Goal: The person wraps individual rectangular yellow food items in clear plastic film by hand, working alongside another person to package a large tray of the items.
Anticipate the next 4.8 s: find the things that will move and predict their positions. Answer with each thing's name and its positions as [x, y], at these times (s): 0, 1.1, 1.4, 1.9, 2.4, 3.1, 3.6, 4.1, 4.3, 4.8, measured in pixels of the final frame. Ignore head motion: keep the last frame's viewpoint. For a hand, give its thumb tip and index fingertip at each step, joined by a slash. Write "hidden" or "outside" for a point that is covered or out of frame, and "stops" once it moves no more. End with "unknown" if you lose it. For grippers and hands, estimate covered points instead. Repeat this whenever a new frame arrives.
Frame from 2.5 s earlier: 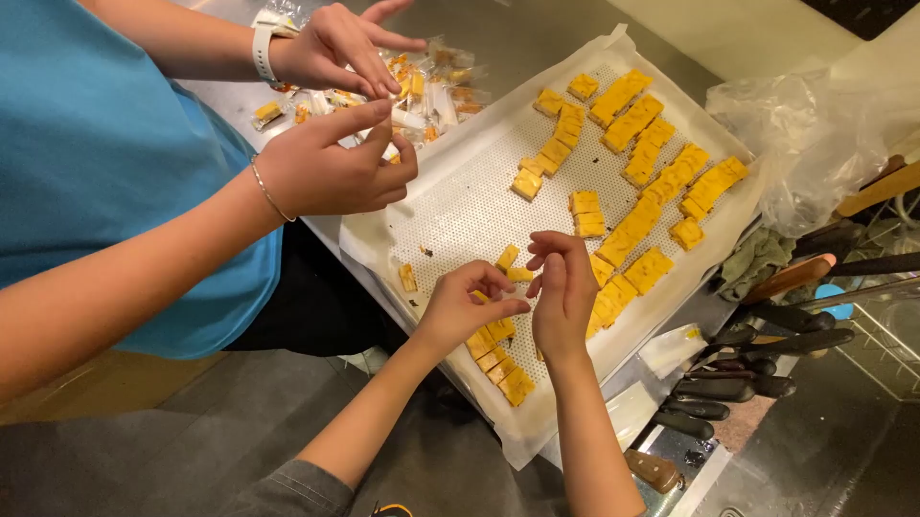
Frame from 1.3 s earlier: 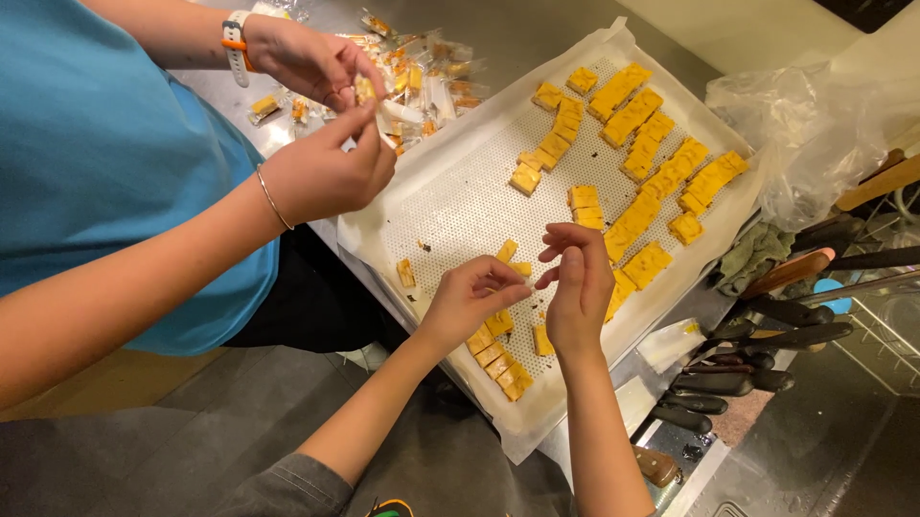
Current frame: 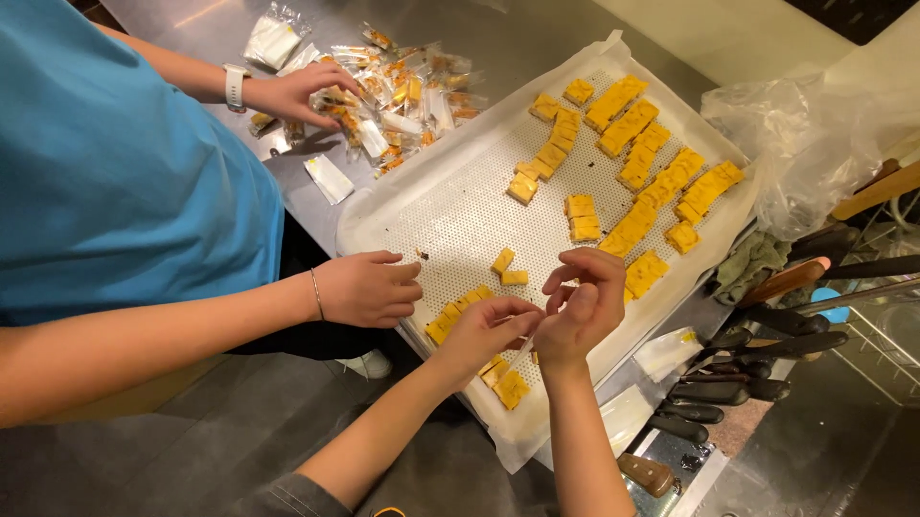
clear plastic wrapper: [543, 316] [530, 314] [456, 297] [446, 278] [451, 276] [455, 279] [454, 277] [449, 277] [453, 277] [484, 252]
yellow rectangular food piece: [503, 260] [503, 260] [503, 260] [500, 265] [506, 266] [504, 268] [482, 270] [498, 254] [517, 254] [529, 257]
yellow rectangular food piece: [515, 277] [515, 277] [515, 277] [504, 285] [500, 284] [499, 293] stops
left hand: [533, 315]/[544, 313] [516, 302]/[527, 300] [446, 282]/[452, 282] [434, 275]/[439, 274] [440, 274]/[447, 272] [446, 277]/[451, 275] [440, 276]/[446, 274] [438, 276]/[445, 273] [442, 275]/[449, 271] [470, 250]/[479, 246]
right hand: [596, 289]/[567, 262] [586, 273]/[554, 250] [530, 251]/[519, 234] [507, 277]/[503, 260] [508, 279]/[518, 265] [504, 282]/[513, 281] [485, 272]/[498, 273] [499, 270]/[509, 265] [512, 267]/[525, 263] [530, 269]/[547, 266]

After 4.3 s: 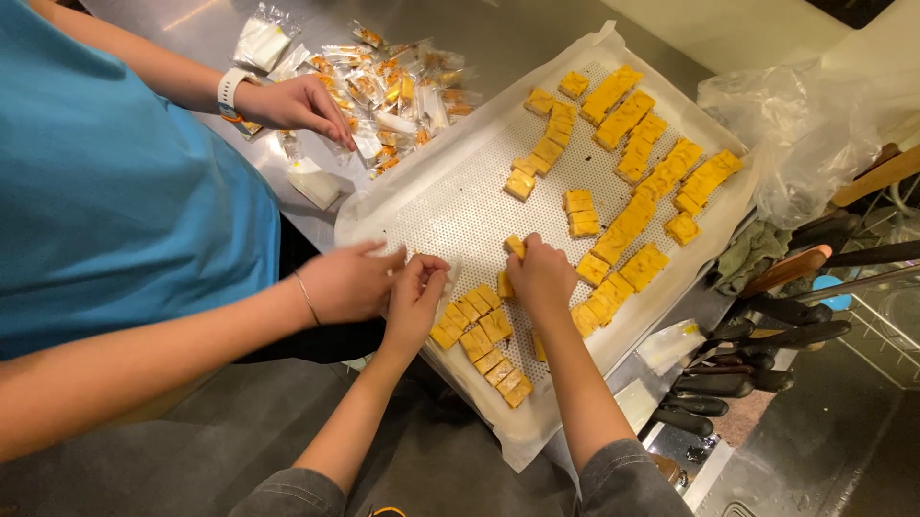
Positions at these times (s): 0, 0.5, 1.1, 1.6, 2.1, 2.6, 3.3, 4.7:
clear plastic wrapper: [451, 271] [482, 245] [475, 241] [484, 249] [478, 256] [487, 247] [487, 265] [485, 282]
yellow rectangular food piece: [515, 246] [528, 248] [537, 222] [525, 252] [512, 259] [516, 256] [496, 267] hidden
left hand: [440, 271]/[447, 266] [467, 244]/[476, 240] [463, 236]/[473, 236] [468, 244]/[478, 242] [461, 253]/[474, 249] [470, 249]/[481, 243] [478, 258]/[490, 250] [481, 270]/[494, 268]
right hand: [510, 259]/[523, 255] [528, 260]/[545, 257] [537, 235]/[553, 224] [541, 263]/[539, 252] [534, 265]/[532, 262] [523, 264]/[542, 261] [505, 279]/[519, 257] [611, 300]/[560, 261]

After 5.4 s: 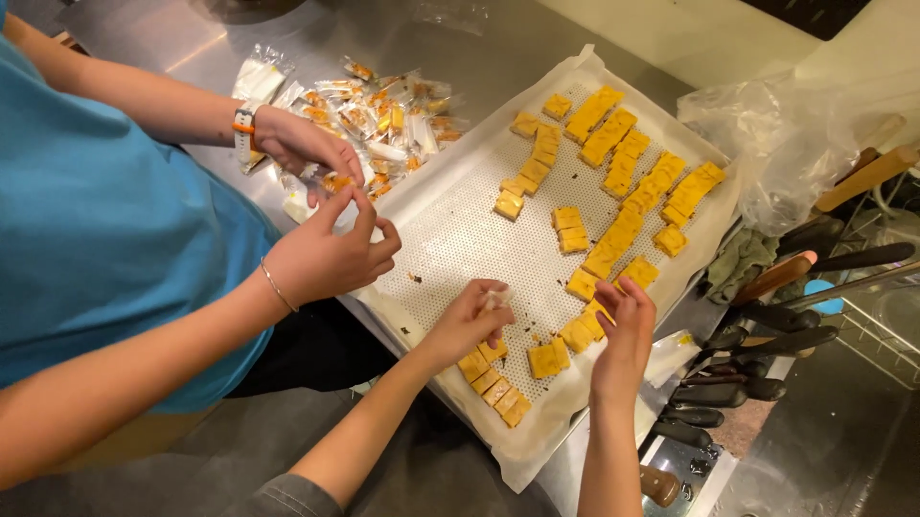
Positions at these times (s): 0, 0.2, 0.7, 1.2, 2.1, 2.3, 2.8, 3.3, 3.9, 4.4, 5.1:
clear plastic wrapper: [494, 300] [479, 235] hidden hidden hidden hidden hidden hidden hidden hidden hidden
yellow rectangular food piece: [490, 304] [473, 243] hidden hidden hidden hidden hidden hidden hidden hidden hidden
clear plastic wrapper: hidden hidden hidden hidden [622, 406] [629, 403] [631, 403] [628, 421] [551, 335] [547, 351] [524, 322]
left hand: [507, 316]/[500, 291] [485, 232]/[494, 237] [509, 260]/[509, 232] [578, 420]/[594, 410] [584, 439]/[607, 444] [588, 433]/[615, 433] [597, 431]/[612, 436] [628, 426]/[621, 430] [540, 347]/[547, 330] [543, 356]/[540, 337] [536, 336]/[530, 323]
right hand: [636, 302]/[622, 279] [654, 320]/[645, 299] [647, 365]/[636, 351] [677, 474]/[679, 460] [706, 511]/[716, 499] [700, 499]/[707, 488] [690, 481]/[693, 472] [677, 437]/[677, 424] [632, 384]/[626, 373] [615, 367]/[607, 354] [595, 363]/[586, 351]

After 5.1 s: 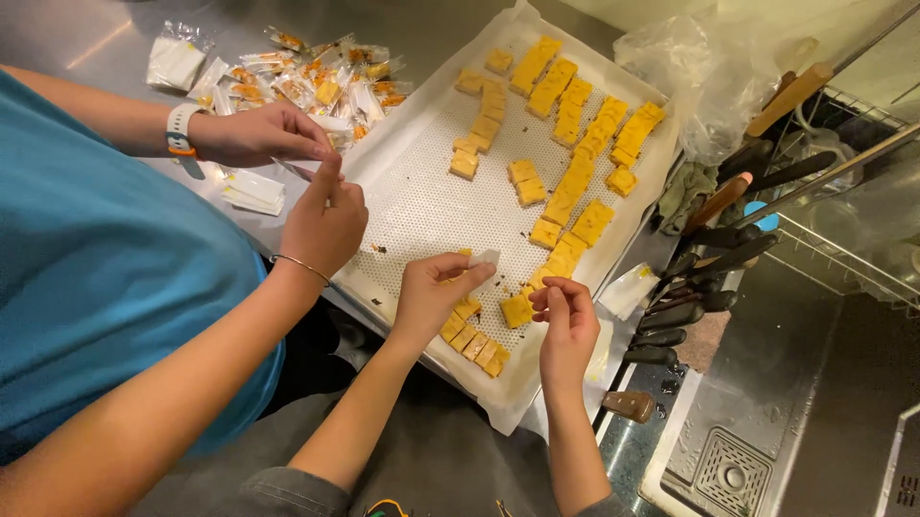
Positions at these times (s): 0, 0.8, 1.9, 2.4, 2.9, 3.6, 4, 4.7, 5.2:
clear plastic wrapper: [483, 263] [512, 291] [521, 294] [522, 299] [531, 300] [522, 282] [512, 276] [410, 221] [422, 221]
left hand: [496, 273]/[489, 262] [519, 303]/[504, 294] [520, 295]/[508, 292] [516, 305]/[506, 297] [524, 302]/[517, 293] [519, 270]/[521, 272] [507, 254]/[511, 259] [396, 222]/[407, 216] [410, 218]/[418, 206]
right hand: [556, 291]/[547, 281] [585, 265]/[560, 234] [552, 263]/[532, 238] [550, 263]/[522, 241] [568, 267]/[536, 243] [575, 262]/[542, 236] [542, 261]/[524, 229] [476, 274]/[447, 255] [455, 285]/[444, 268]

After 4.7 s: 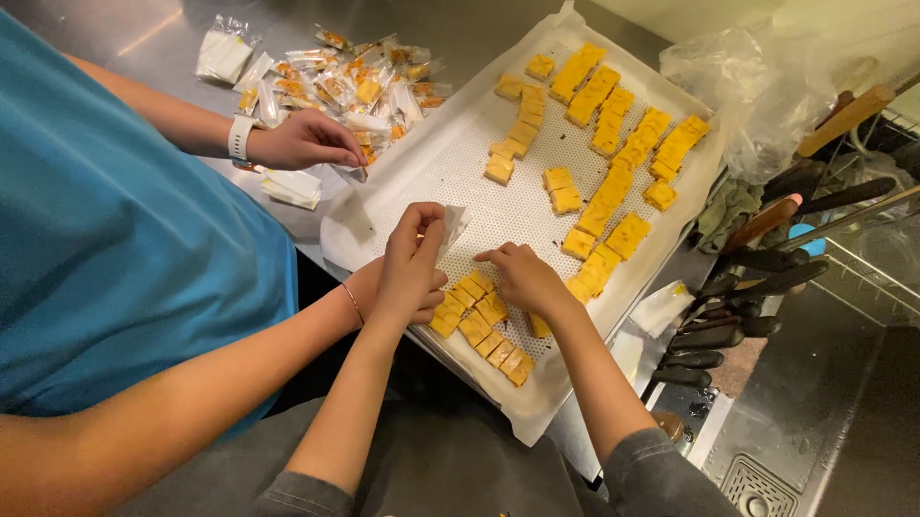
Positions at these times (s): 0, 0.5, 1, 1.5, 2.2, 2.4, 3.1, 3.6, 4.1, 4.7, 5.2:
clear plastic wrapper: [450, 227] [461, 227] [463, 220] [464, 224] [474, 226] [479, 229] [514, 231] [490, 233] [518, 260] [517, 248] [542, 258]
yellow rectangular food piece: [482, 280] [484, 276] [513, 278] [517, 269] [521, 255] [543, 240] [557, 234] [550, 249] [554, 253] [545, 249] [554, 253]
yellow rectangular food piece: [471, 289] [474, 286] [499, 281] stops
left hand: [438, 228]/[449, 223] [449, 223]/[458, 212] [452, 217]/[463, 206] [453, 222]/[463, 212] [469, 220]/[470, 217] [472, 222]/[474, 220] [501, 224]/[507, 218] [484, 230]/[486, 228] [509, 253]/[516, 251] [504, 251]/[508, 243] [525, 257]/[530, 250]
right hand: [508, 282]/[480, 261] [486, 292]/[475, 274] [524, 298]/[513, 272] [519, 291]/[514, 256] [520, 264]/[534, 255] [546, 245]/[554, 244] [571, 239]/[565, 238] [564, 256]/[560, 248] [574, 257]/[559, 255] [552, 251]/[558, 250] [556, 267]/[567, 246]

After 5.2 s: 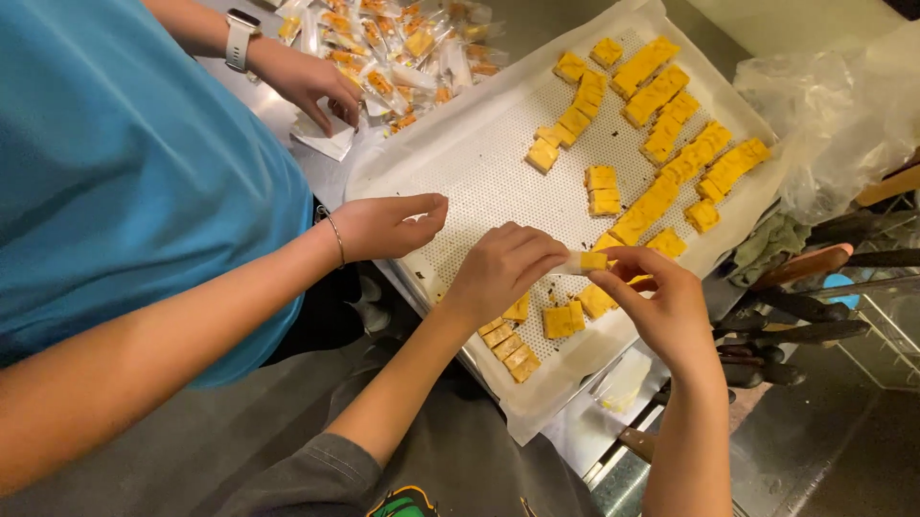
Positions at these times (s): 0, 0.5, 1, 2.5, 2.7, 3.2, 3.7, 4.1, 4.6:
clear plastic wrapper: [575, 263] [569, 259] [576, 269] [467, 107] [462, 60] hidden hidden hidden hidden
yellow rectangular food piece: [591, 261] [578, 259] [561, 268] [451, 90] hidden hidden hidden hidden hidden
left hand: [558, 259]/[564, 253] [559, 253]/[563, 247] [565, 259]/[569, 255] [474, 120]/[486, 117] [460, 88]/[433, 14] [513, 289]/[513, 243] [532, 291]/[540, 220] [507, 277]/[511, 201] [574, 319]/[603, 263]
right hand: [590, 276]/[604, 255] [622, 272]/[640, 236] [607, 279]/[610, 235] [655, 307]/[648, 288] [675, 334]/[671, 314] [606, 295]/[611, 259] [599, 290]/[580, 230] [602, 310]/[583, 223] [682, 385]/[665, 304]

